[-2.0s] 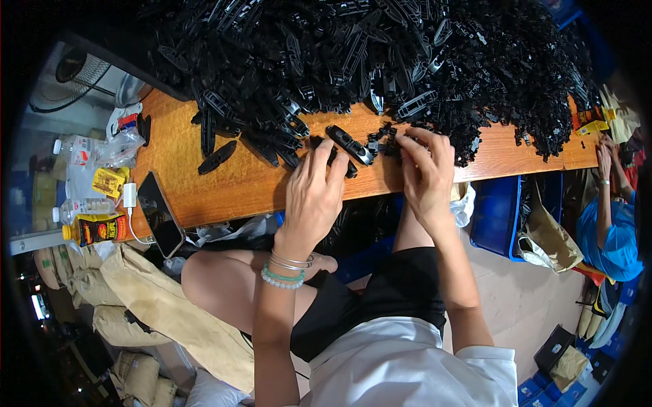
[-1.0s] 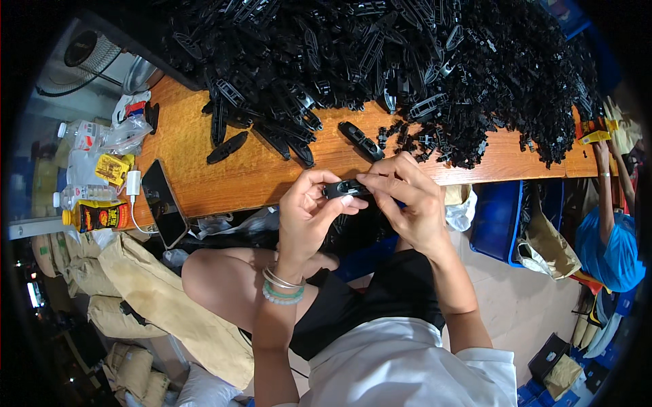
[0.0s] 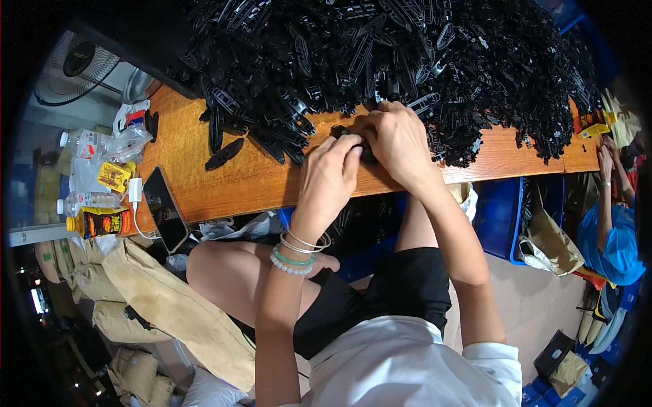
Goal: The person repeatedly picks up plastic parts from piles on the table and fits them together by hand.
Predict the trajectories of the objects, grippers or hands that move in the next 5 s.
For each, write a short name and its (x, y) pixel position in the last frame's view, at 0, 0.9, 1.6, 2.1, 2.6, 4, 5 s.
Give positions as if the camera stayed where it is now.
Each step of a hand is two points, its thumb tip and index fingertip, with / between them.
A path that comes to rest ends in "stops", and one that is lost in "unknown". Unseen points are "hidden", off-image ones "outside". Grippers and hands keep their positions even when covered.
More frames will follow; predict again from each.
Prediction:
black oblong plastic shell: (354, 143) (345, 186) (347, 227) hidden hidden hidden hidden
black oblong plastic shell: hidden (288, 137) (288, 137) (293, 137) (341, 190) hidden hidden
black oblong plastic shell: (290, 149) (290, 149) (290, 149) (290, 149) (290, 149) (284, 162) (332, 198)
small black plastic clip: hidden hidden hidden (374, 123) (361, 178) hidden hidden
left hand: (360, 145)/(354, 138) (348, 195)/(340, 179) (344, 232)/(353, 219) (289, 149)/(296, 129) (342, 199)/(335, 182) (291, 171)/(273, 167) (335, 205)/(330, 192)
right hand: (370, 130)/(369, 121) (370, 186)/(367, 171) (372, 216)/(366, 202) (380, 129)/(369, 114) (368, 189)/(366, 175) (398, 129)/(394, 118) (353, 201)/(351, 183)

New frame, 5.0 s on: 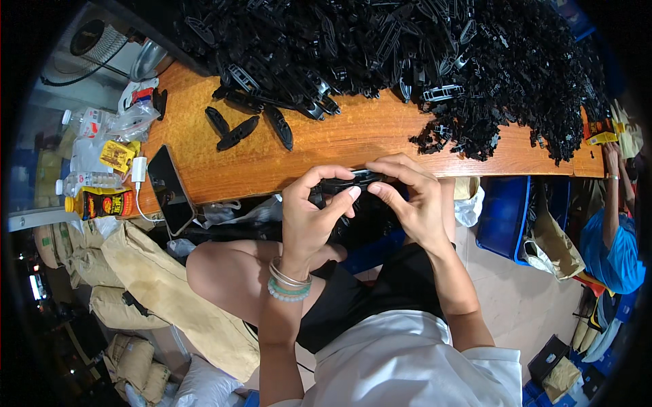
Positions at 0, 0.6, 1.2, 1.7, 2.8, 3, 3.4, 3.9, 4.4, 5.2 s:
black oblong plastic shell: (278, 127) (279, 126) (332, 160) (357, 184) hidden hidden hidden hidden hidden hidden
black oblong plastic shell: (237, 133) (237, 133) (237, 133) (237, 133) (244, 133) (244, 139) (342, 155) (353, 180) (361, 186) hidden
small black plastic clip: hidden (424, 152) (399, 151) (373, 181) hidden hidden hidden hidden hidden hidden
small black plastic clip: hidden hidden hidden hidden (408, 137) (406, 141) (378, 150) (364, 178) hidden hidden
left hand: (355, 190)/(350, 177) (294, 133)/(276, 136) (320, 176)/(318, 155) (355, 197)/(355, 173) (248, 147)/(238, 137) (249, 150)/(237, 142) (339, 168)/(333, 158) (359, 192)/(353, 173) (360, 192)/(353, 184) (222, 132)/(212, 126)
right hand: (373, 187)/(372, 168) (435, 160)/(434, 148) (414, 164)/(410, 151) (381, 186)/(384, 174) (412, 145)/(418, 134) (412, 147)/(417, 139) (391, 163)/(392, 150) (382, 189)/(376, 175) (377, 197)/(378, 178) (403, 122)/(405, 116)

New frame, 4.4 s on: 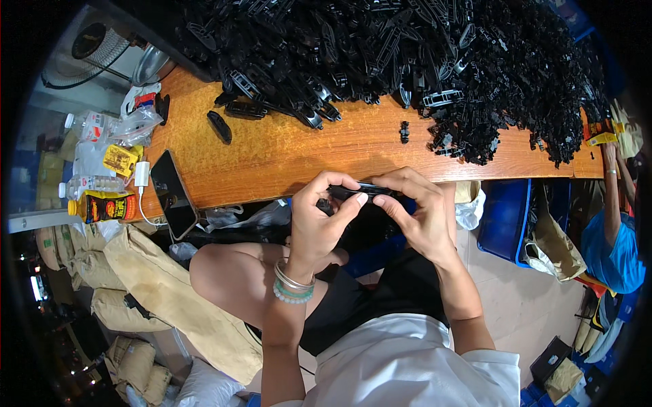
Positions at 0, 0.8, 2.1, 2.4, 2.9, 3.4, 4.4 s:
black oblong plastic shell: (219, 126) (214, 132) (367, 191) (365, 188) (362, 187) hidden hidden
small black plastic clip: (404, 131) (406, 125) (374, 187) (380, 186) hidden hidden hidden
left hand: (361, 198)/(354, 190) (225, 138)/(214, 132) (371, 205)/(363, 170) (369, 198)/(361, 182) (385, 183)/(382, 180) (345, 113)/(318, 86) (345, 134)/(350, 118)
right hand: (378, 203)/(379, 183) (403, 127)/(405, 122) (385, 192)/(384, 183) (393, 191)/(393, 182) (415, 177)/(410, 170) (445, 136)/(448, 122) (398, 159)/(399, 152)

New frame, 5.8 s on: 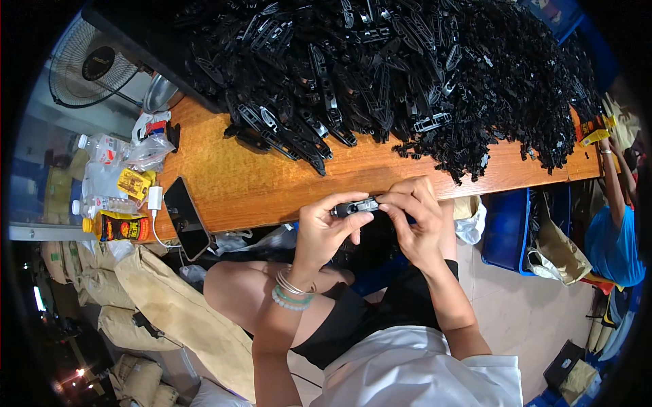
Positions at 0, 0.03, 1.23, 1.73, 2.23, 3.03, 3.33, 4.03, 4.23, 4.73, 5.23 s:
black oblong plastic shell: hidden hidden (332, 187) (363, 201) (358, 211) hidden hidden hidden hidden hidden hidden
black oblong plastic shell: hidden hidden (311, 169) (311, 169) (311, 169) (320, 174) (344, 195) (350, 201) (364, 206) hidden hidden
black oblong plastic shell: hidden hidden hidden hidden hidden hidden hidden hidden hidden (414, 95) (393, 137)
small black plastic clip: hidden hidden (381, 179) (370, 196) hidden hidden hidden hidden hidden hidden hidden
small black plastic clip: hidden hidden hidden hidden hidden (396, 151) (373, 186) hidden hidden hidden hidden
left hand: (367, 216)/(365, 197) (366, 216)/(365, 197) (322, 192)/(324, 183) (361, 209)/(353, 180) (362, 220)/(361, 204) (320, 179)/(308, 173) (346, 205)/(339, 183) (352, 212)/(349, 200) (363, 215)/(362, 207) (421, 138)/(431, 111) (385, 158)/(386, 135)
right hand: (382, 207)/(383, 196) (381, 208)/(382, 195) (396, 190)/(396, 186) (379, 202)/(378, 192) (382, 218)/(378, 204) (411, 157)/(409, 148) (383, 191)/(382, 181) (368, 212)/(371, 193) (375, 220)/(376, 204) (436, 154)/(450, 131) (413, 163)/(421, 142)

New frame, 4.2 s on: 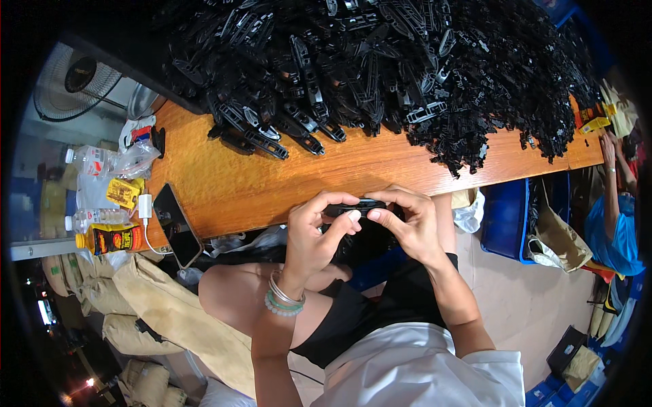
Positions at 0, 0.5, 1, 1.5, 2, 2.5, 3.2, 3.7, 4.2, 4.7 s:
black oblong plastic shell: hidden (406, 84) (385, 130) (353, 176) (374, 207) (360, 220) hidden hidden hidden hidden
black oblong plastic shell: hidden hidden hidden (301, 138) (301, 138) (301, 138) (299, 141) (353, 184) (368, 205) (377, 212)
small black plastic clip: hidden hidden (482, 159) (480, 159) (382, 195) (372, 216) hidden hidden hidden hidden
small black plastic clip: hidden hidden hidden hidden hidden hidden (380, 147) (379, 172) (381, 201) hidden
left hand: (355, 214)/(353, 206) (414, 129)/(425, 100) (376, 152)/(377, 128) (362, 194)/(348, 177) (377, 221)/(367, 202) (372, 230)/(366, 215) (303, 162)/(311, 138) (341, 197)/(336, 178) (368, 216)/(361, 200) (376, 212)/(373, 207)
right hand: (368, 218)/(369, 202) (431, 145)/(445, 120) (407, 156)/(414, 134) (479, 158)/(487, 156) (392, 202)/(387, 189) (385, 219)/(385, 206) (380, 158)/(374, 148) (385, 178)/(378, 161) (394, 203)/(389, 191) (390, 218)/(387, 203)

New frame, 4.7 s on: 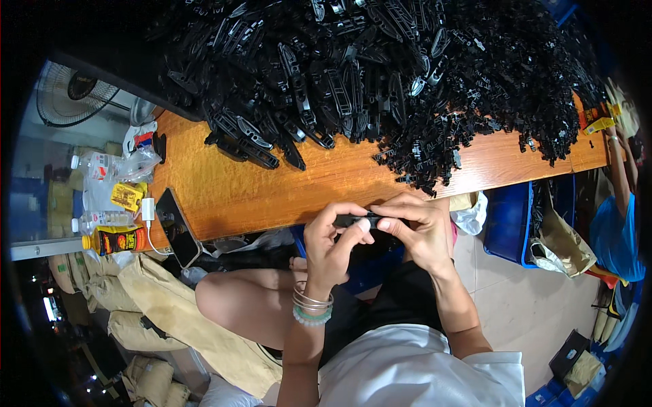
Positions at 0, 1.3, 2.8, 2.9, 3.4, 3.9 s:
black oblong plastic shell: hidden (322, 182) (337, 230) (337, 232) (334, 235) (342, 227)
left hand: (364, 218)/(362, 213) (338, 196)/(320, 184) (372, 243)/(353, 216) (370, 242)/(349, 225) (359, 243)/(343, 229) (345, 236)/(340, 222)
right hand: (380, 224)/(376, 209) (378, 164)/(375, 150) (370, 225)/(363, 216) (366, 231)/(360, 222) (364, 234)/(358, 225) (363, 234)/(363, 212)

